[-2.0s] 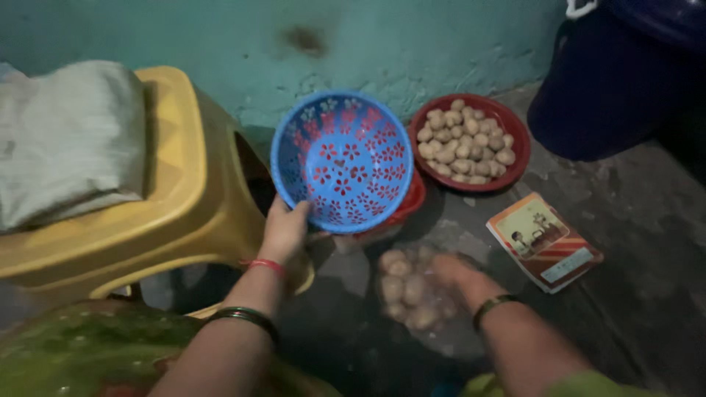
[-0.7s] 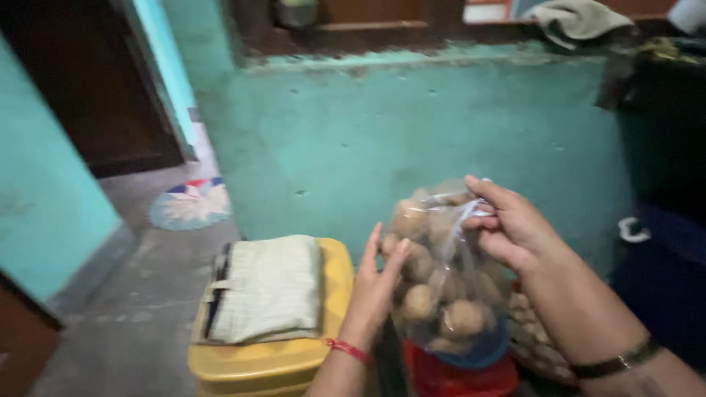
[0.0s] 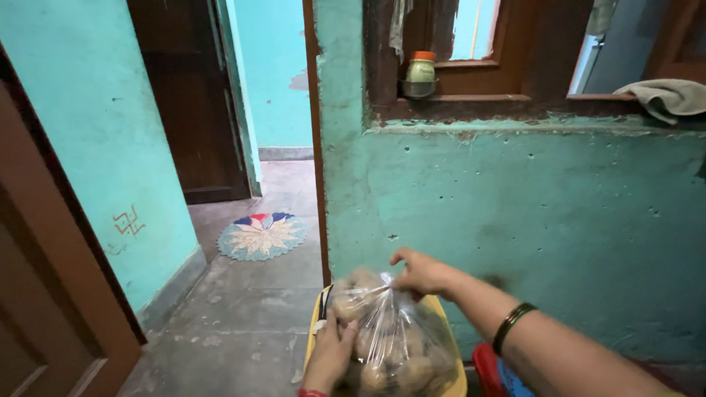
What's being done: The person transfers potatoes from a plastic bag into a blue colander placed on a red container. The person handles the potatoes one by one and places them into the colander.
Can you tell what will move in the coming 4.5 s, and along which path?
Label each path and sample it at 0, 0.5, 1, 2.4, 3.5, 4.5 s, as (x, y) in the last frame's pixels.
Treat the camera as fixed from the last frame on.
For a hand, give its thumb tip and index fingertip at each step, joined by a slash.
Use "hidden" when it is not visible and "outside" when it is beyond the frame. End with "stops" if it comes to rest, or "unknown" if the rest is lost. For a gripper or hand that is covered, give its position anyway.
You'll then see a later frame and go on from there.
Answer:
left hand: (354, 325)/(332, 308) (388, 309)/(370, 287) (372, 300)/(369, 295) (371, 297)/(372, 306) (373, 290)/(374, 294) (384, 301)/(383, 294)
right hand: (393, 286)/(393, 268) (405, 287)/(403, 281) (387, 253)/(377, 233) (406, 276)/(403, 281) (400, 279)/(399, 293) (389, 253)/(406, 269)

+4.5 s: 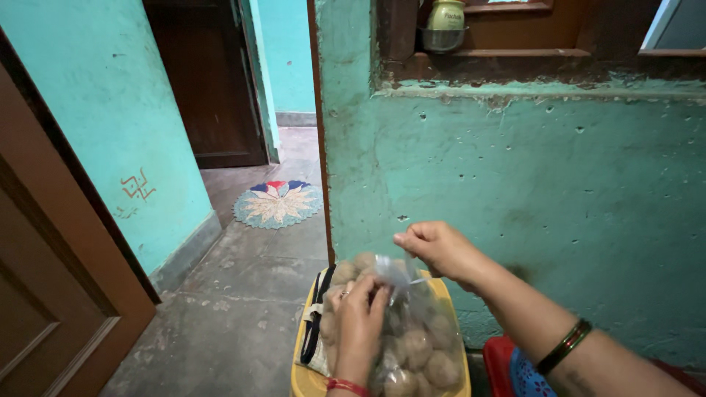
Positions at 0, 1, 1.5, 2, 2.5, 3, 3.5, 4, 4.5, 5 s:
right hand: (397, 236)/(416, 256) (443, 309)/(435, 297) (442, 280)/(434, 281) (401, 288)/(403, 280) (397, 284)/(401, 282) (400, 274)/(405, 273) (404, 287)/(404, 278) (402, 282)/(399, 281) (406, 278)/(405, 268) (403, 283)/(400, 283)

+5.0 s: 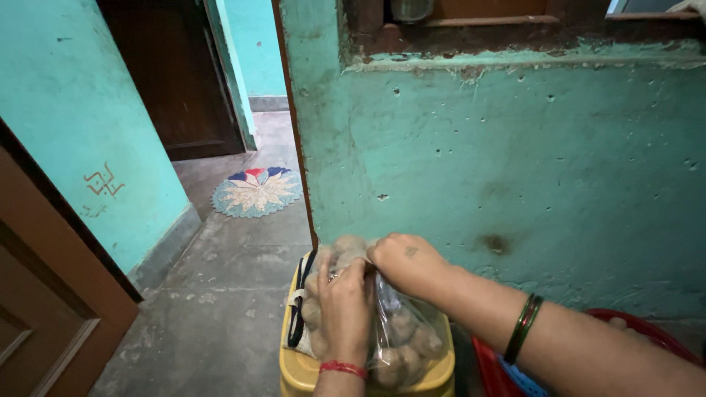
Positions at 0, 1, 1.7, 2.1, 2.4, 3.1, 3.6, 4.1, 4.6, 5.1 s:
clear plastic bag of potatoes: (375, 314) (376, 311) (377, 311) (377, 311) (376, 311) (384, 314) (375, 307) (381, 305) (386, 327) (386, 311)
left hand: (370, 270)/(367, 272) (370, 269)/(367, 270) (369, 271)/(366, 268) (371, 270)/(367, 268) (370, 269)/(366, 268) (377, 268)/(371, 249) (303, 243)/(294, 234) (296, 198)/(298, 209) (331, 235)/(337, 213) (332, 262)/(324, 232)
right hand: (386, 261)/(383, 261) (384, 268)/(384, 262) (380, 270)/(382, 261) (393, 251)/(396, 249) (395, 258)/(398, 239) (418, 267)/(402, 239) (406, 208)/(404, 220) (464, 235)/(457, 243) (396, 286)/(378, 269) (447, 306)/(434, 270)

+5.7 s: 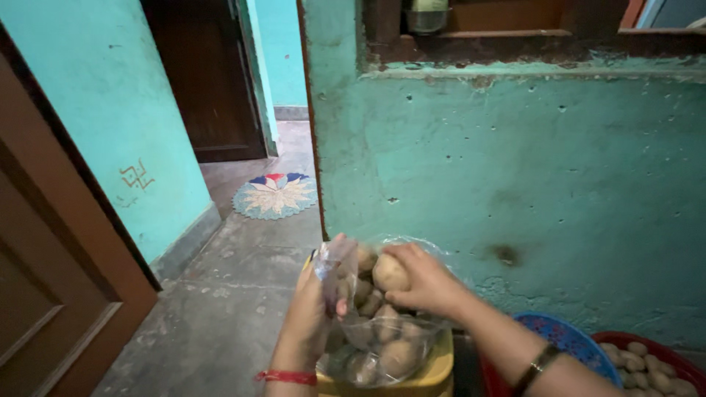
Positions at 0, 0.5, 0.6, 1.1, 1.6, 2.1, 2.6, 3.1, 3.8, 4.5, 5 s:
large round potato: (392, 272) (555, 339) (560, 369) (538, 371) stops
light brown potato: (431, 288) (431, 288) (431, 288) (431, 288) (431, 288) (426, 288) (546, 324) (534, 343) (543, 341) stops
light brown potato: (363, 258) (363, 258) (363, 258) (363, 258) (363, 258) (363, 258) (363, 258) (363, 258) (363, 258) (377, 275) (393, 264)
left hand: (325, 253)/(345, 239) (350, 252)/(366, 242) (356, 253)/(369, 243) (359, 256)/(370, 250) (351, 259)/(367, 244) (356, 259)/(374, 251) (362, 261)/(372, 258) (359, 263)/(368, 251) (360, 260)/(371, 255) (338, 258)/(355, 251) (352, 263)/(361, 248)
right hand: (389, 295)/(384, 247) (530, 346)/(544, 315) (539, 384)/(551, 347) (534, 390)/(535, 351) (446, 290)/(434, 268) (427, 303)/(426, 267) (544, 328)/(551, 315) (545, 351)/(548, 343) (535, 308)/(532, 299) (390, 285)/(392, 263) (388, 276)/(401, 251)

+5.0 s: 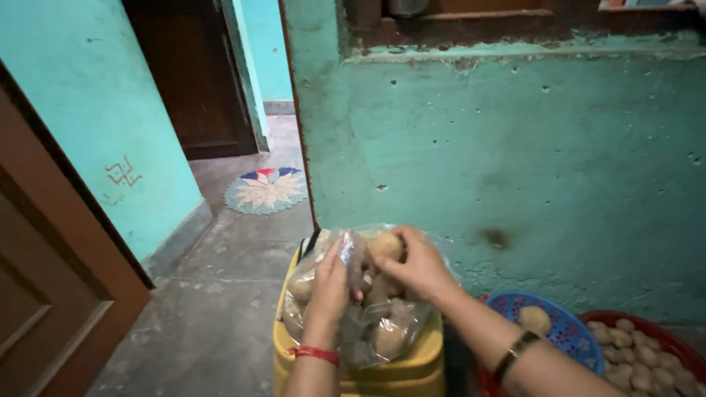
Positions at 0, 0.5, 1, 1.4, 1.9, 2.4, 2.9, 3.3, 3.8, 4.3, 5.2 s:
clear plastic bag of potatoes: (362, 298) (363, 297) (365, 296) (365, 295) (367, 296) (378, 298) (363, 297) (354, 296) (359, 301) stops
light brown potato: (385, 249) (559, 309) (562, 343) stops
light brown potato: hidden hidden hidden hidden hidden hidden hidden hidden (390, 261) (528, 309) (502, 334)
left hand: (345, 249)/(353, 235) (352, 251)/(352, 242) (351, 249)/(357, 240) (352, 251)/(355, 241) (352, 254)/(356, 242) (322, 243)/(338, 242) (294, 234)/(314, 221) (289, 231)/(309, 218) (324, 235)/(340, 229) (340, 248)/(344, 233) (337, 246)/(348, 231)
right hand: (380, 260)/(393, 236) (550, 312)/(567, 297) (568, 338)/(567, 324) (557, 332)/(558, 327) (507, 291)/(505, 273) (396, 274)/(383, 266) (369, 260)/(352, 239) (361, 262)/(351, 242) (402, 273)/(390, 242) (523, 316)/(531, 294) (504, 294)/(498, 281)

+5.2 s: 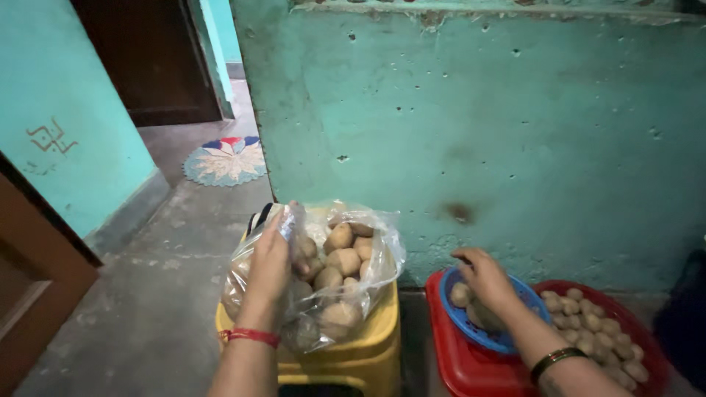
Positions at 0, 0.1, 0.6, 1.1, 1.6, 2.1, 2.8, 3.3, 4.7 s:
light brown potato: hidden hidden hidden hidden hidden hidden (383, 256) (508, 346) (505, 345)
left hand: (287, 221)/(300, 205) (288, 224)/(303, 205) (291, 223)/(308, 213) (291, 219)/(310, 222) (290, 225)/(315, 224) (300, 236)/(312, 218) (272, 218)/(299, 207) (296, 220)/(312, 239) (293, 222)/(308, 222)
right hand: (464, 267)/(459, 255) (456, 262)/(452, 249) (467, 357)/(464, 341) (457, 364)/(464, 348) (377, 250)/(359, 237) (373, 289)/(354, 269) (377, 272)/(379, 232) (493, 339)/(501, 338) (502, 319)/(514, 312)

